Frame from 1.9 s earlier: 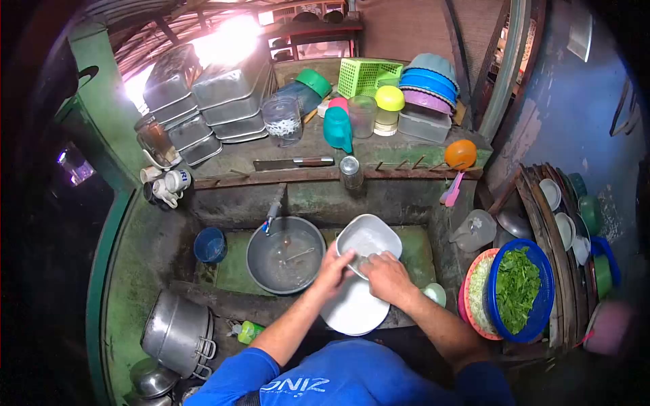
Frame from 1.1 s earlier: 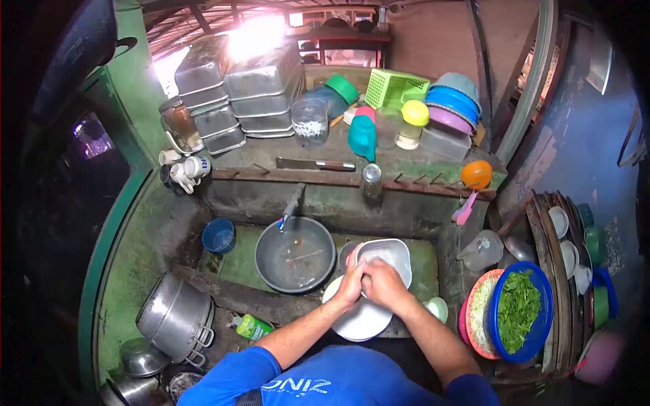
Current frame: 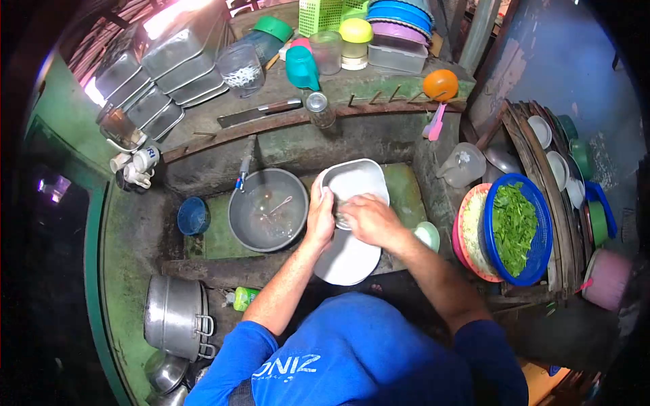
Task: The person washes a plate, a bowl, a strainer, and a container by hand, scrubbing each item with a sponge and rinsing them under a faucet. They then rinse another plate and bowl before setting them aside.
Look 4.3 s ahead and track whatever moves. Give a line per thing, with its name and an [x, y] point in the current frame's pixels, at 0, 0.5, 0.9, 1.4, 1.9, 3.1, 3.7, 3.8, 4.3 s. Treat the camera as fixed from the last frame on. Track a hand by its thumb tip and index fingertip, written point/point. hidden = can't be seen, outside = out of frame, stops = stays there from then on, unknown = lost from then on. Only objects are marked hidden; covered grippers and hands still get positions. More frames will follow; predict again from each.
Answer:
white square container with handles: [354, 189] [387, 169] [368, 178] [355, 192] [354, 198] [345, 178] [328, 183] [324, 184] [347, 193]
dark green scouring sponge: [343, 216] [379, 195] [374, 191] [363, 193] [367, 190] hidden hidden hidden [330, 221]
left hand: [327, 184]/[328, 169] [375, 182]/[363, 157] [347, 177]/[343, 162] [335, 186]/[336, 176] [328, 186]/[327, 177] [318, 174]/[312, 164] [312, 185]/[303, 168] [316, 193]/[300, 169] [324, 196]/[319, 177]
right hand: [349, 215]/[348, 206] [387, 204]/[383, 194] [373, 205]/[370, 198] [373, 202]/[369, 191] [370, 187]/[370, 169] [335, 221]/[328, 201] [332, 217]/[327, 206] [323, 221]/[318, 210] [340, 232]/[335, 219]

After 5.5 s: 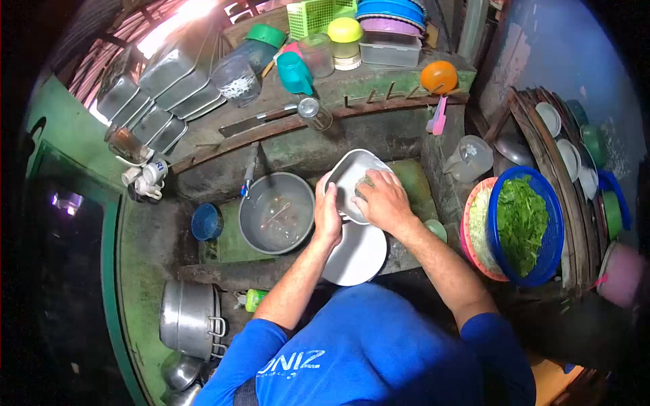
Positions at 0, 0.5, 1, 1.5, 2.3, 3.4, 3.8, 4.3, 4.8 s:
white square container with handles: [357, 183] [392, 178] [401, 201] [411, 202] [387, 191] [270, 211] [271, 204] [310, 196] [268, 200]
dark green scouring sponge: [364, 187] [385, 177] [404, 168] [413, 172] [421, 224] [428, 239] stops
left hand: [331, 182]/[334, 172] [369, 181]/[369, 171] [400, 197]/[406, 187] [409, 214]/[415, 203] [377, 224]/[385, 214] [269, 230]/[274, 223] [245, 211]/[227, 200] [287, 205]/[273, 187] [255, 210]/[253, 206]
right hand: [357, 198]/[357, 186] [413, 167]/[398, 162] [413, 162]/[406, 157] [414, 160]/[407, 161] [419, 205]/[411, 202] [279, 207]/[287, 197] [279, 197]/[277, 191] [319, 195]/[315, 197] [262, 202]/[266, 198]

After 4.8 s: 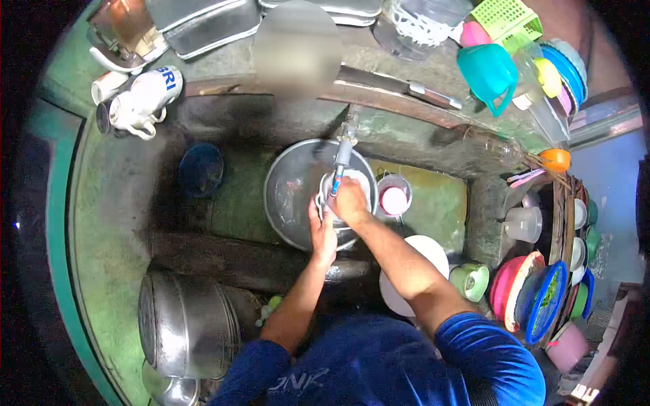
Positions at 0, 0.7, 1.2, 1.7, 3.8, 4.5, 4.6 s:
white square container with handles: [343, 193] [348, 199] [348, 196] [327, 190] hidden hidden hidden
left hand: [324, 205]/[315, 192] [325, 178]/[332, 181] [330, 198]/[327, 186] [312, 192]/[311, 183] [358, 262]/[351, 257] [398, 284]/[392, 266] [396, 285]/[392, 267]
right hand: [330, 192]/[336, 187] [353, 201]/[349, 194] [333, 195]/[335, 188] [353, 190]/[362, 162] [564, 305]/[567, 306] [546, 306]/[545, 297] [510, 291]/[507, 283]

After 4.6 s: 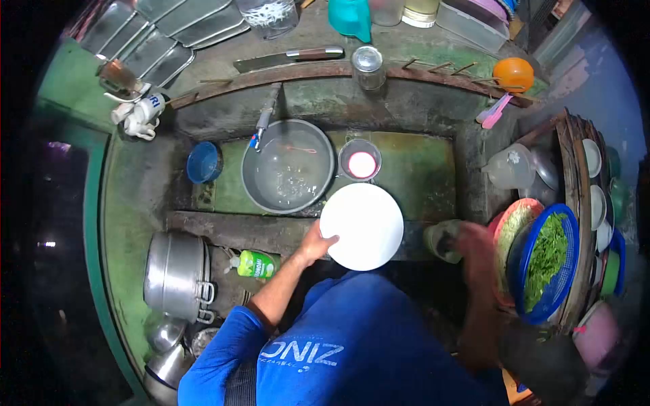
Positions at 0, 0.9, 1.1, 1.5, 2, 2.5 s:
large round white plate: [362, 226] [280, 185] [284, 171] [301, 170] [311, 156] [267, 165]
left hand: [338, 235]/[335, 218] [265, 200]/[259, 186] [272, 183]/[266, 174] [289, 183]/[289, 181] [296, 167]/[293, 155] [240, 179]/[249, 173]
right hand: [467, 237]/[466, 228] [388, 222]/[396, 210] [397, 223]/[405, 212] [420, 233]/[428, 222] [314, 174]/[320, 159] [249, 173]/[250, 152]

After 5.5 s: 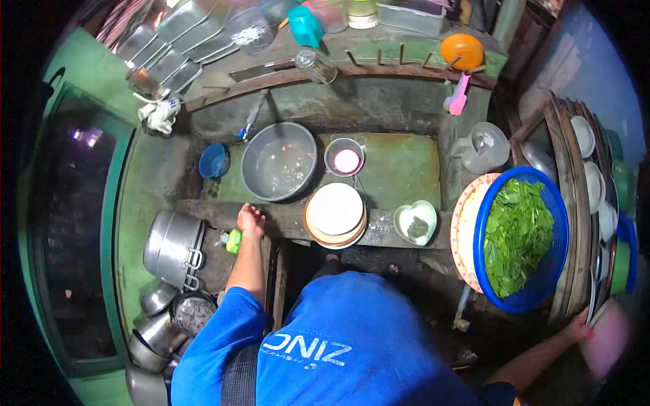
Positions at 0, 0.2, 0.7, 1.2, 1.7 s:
left hand: [247, 201]/[249, 201] [243, 209]/[245, 207] [242, 183]/[245, 182] [282, 172]/[274, 176] [292, 174]/[294, 172]
right hand: [590, 310]/[594, 308] [586, 303]/[590, 302] [597, 310]/[591, 301] [590, 309]/[584, 305] [590, 254]/[593, 257]

